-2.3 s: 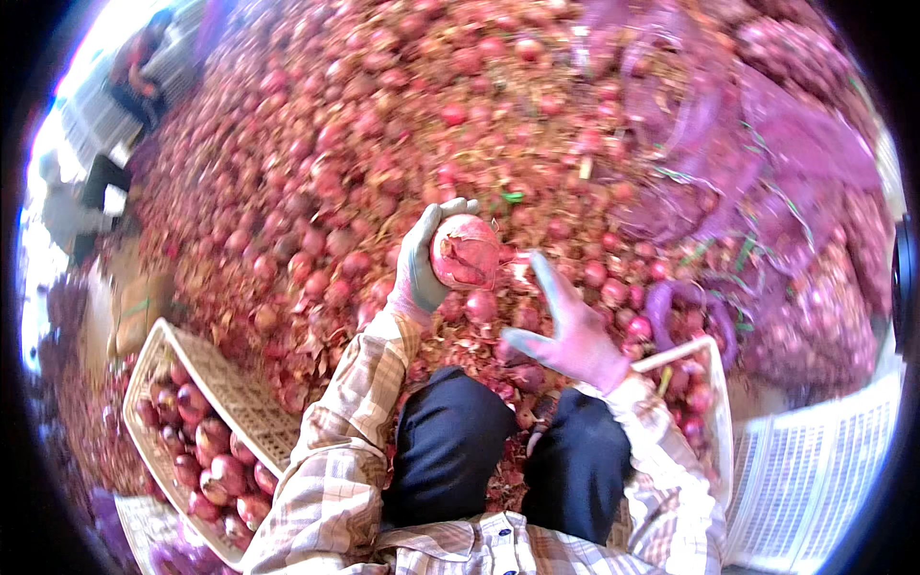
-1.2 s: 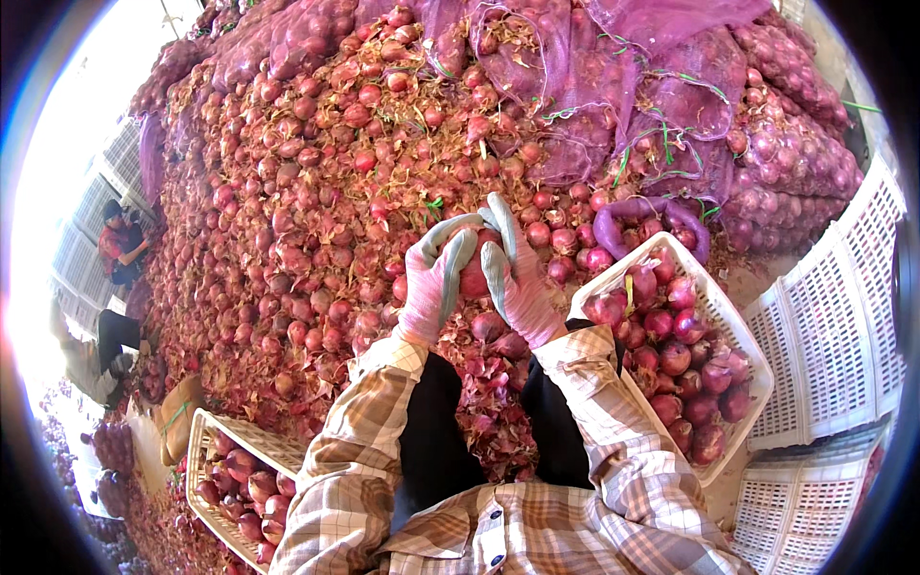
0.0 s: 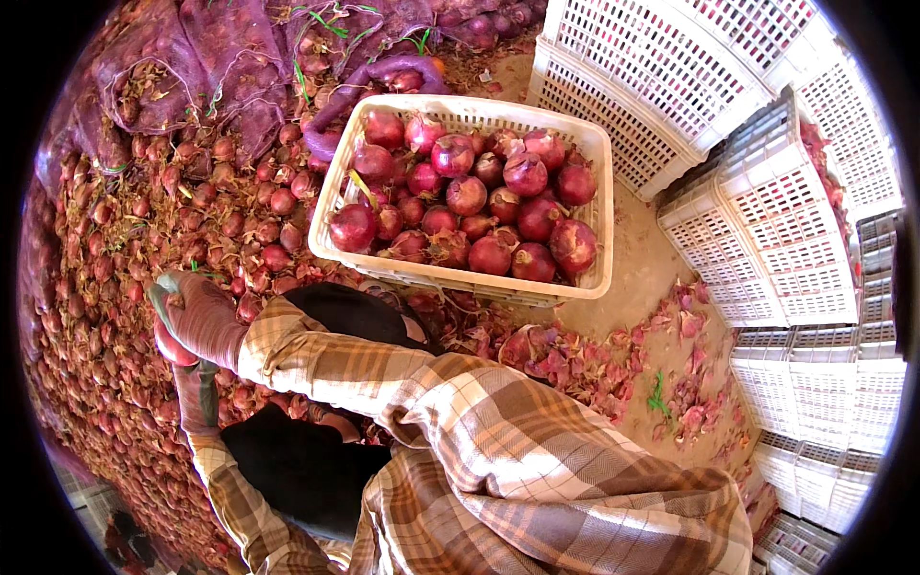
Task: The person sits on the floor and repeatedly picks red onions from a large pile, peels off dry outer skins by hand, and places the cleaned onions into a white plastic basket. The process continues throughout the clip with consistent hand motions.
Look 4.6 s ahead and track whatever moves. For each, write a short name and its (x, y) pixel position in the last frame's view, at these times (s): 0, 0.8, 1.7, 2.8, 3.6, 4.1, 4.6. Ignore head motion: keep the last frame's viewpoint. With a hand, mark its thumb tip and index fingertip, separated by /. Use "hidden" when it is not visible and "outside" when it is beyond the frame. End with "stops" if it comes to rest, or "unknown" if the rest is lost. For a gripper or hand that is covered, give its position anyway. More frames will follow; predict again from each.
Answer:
left hand: (206, 349)/(199, 324) (185, 396)/(188, 383) (304, 439)/(307, 431) (346, 436)/(349, 436) (371, 452)/(371, 449) (182, 406)/(175, 418) (201, 395)/(184, 398)
right hand: (163, 282)/(168, 281) (491, 208)/(485, 194) (321, 219)/(316, 209) (439, 325)/(438, 318) (449, 310)/(450, 304) (467, 308)/(471, 303) (478, 312)/(484, 306)

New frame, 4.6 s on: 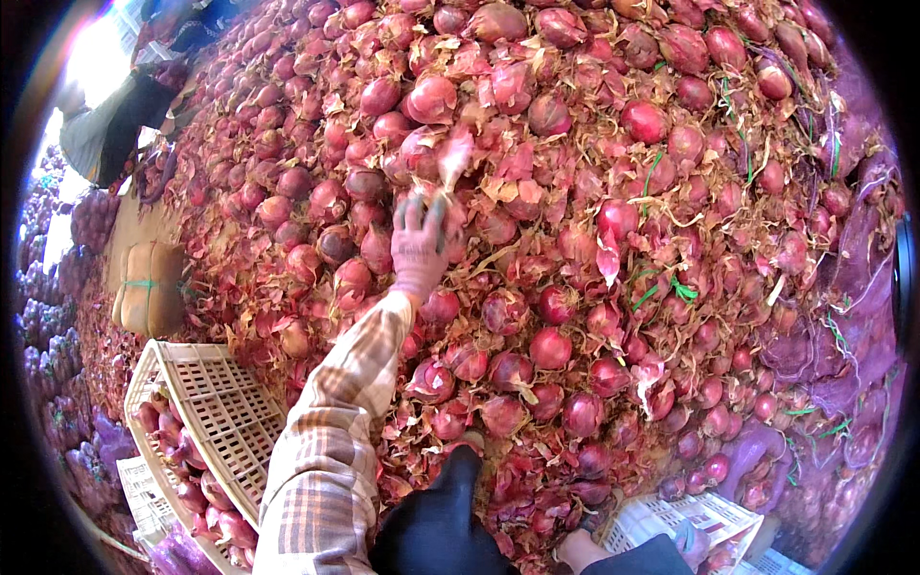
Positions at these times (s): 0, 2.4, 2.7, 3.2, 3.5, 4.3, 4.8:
left hand: (442, 232)/(433, 198) (433, 204)/(401, 167) (479, 105)/(453, 81) (482, 135)/(453, 105) (480, 225)/(477, 183) (479, 336)/(473, 328) (426, 155)/(409, 140)
right hand: (560, 552)/(562, 548) (503, 401)/(491, 386) (537, 442)/(526, 432) (531, 442)/(521, 434) (513, 443)/(504, 434) (499, 451)/(495, 440) (512, 452)/(507, 443)

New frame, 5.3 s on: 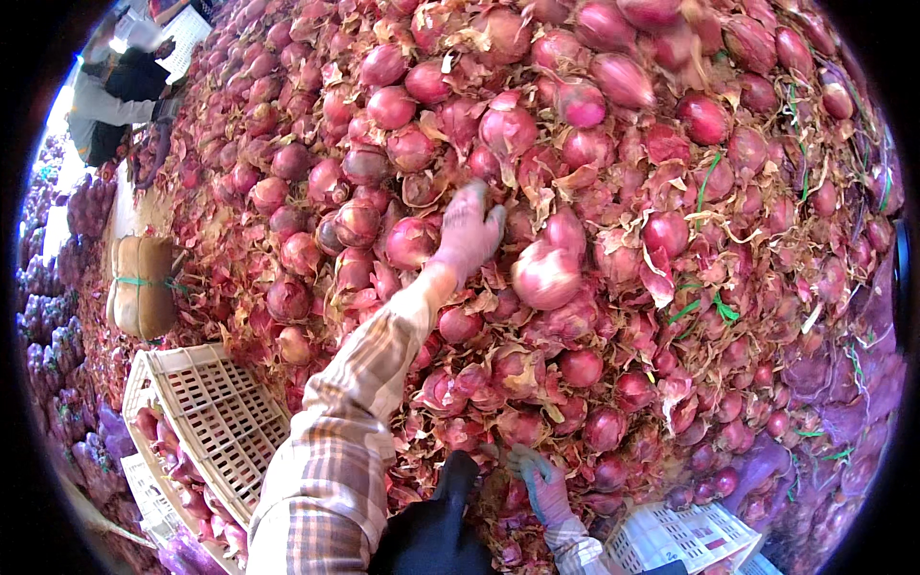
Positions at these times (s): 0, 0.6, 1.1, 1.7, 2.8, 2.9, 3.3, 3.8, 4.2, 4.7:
large red onion with dry skin: hidden (503, 33) (503, 33) hidden (505, 78) (484, 123) (570, 340) hidden hidden outside
left hand: (498, 210)/(477, 182) (364, 154)/(364, 126) (509, 75)/(487, 28) (514, 62)/(497, 18) (525, 92)/(498, 56) (491, 124)/(475, 89) (582, 370)/(557, 273) unknown
right hand: (524, 461)/(516, 449) (527, 465)/(522, 452) (519, 476)/(512, 462) (547, 472)/(538, 462) (551, 479)/(540, 468) (550, 479)/(539, 467) (559, 499)/(572, 464) unknown

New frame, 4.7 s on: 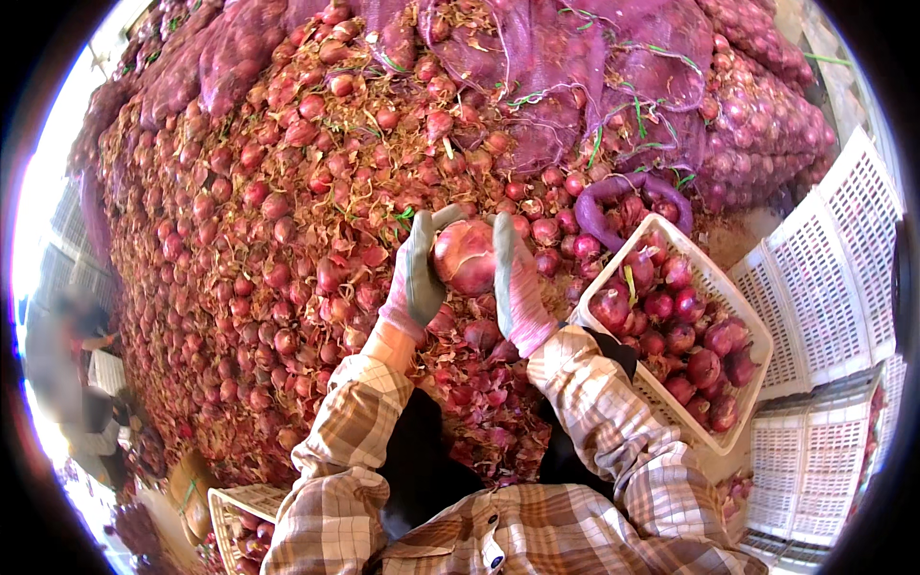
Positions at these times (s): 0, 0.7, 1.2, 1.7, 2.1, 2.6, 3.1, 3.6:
large red onion with dry skin: (466, 256) (473, 241) (477, 262) (473, 266) (428, 259) (499, 274) (484, 294) (494, 279)
left hand: (419, 213)/(460, 211) (434, 222)/(479, 211) (445, 231)/(492, 230) (418, 242)/(467, 225) (382, 244)/(429, 231) (469, 250)/(482, 231) (436, 251)/(453, 263) (500, 328)/(465, 240)
right hand: (498, 221)/(485, 212) (453, 254)/(504, 201) (506, 234)/(496, 225) (602, 212)/(578, 222) (480, 319)/(498, 247) (542, 254)/(524, 225) (518, 264)/(499, 251) (542, 251)/(503, 249)

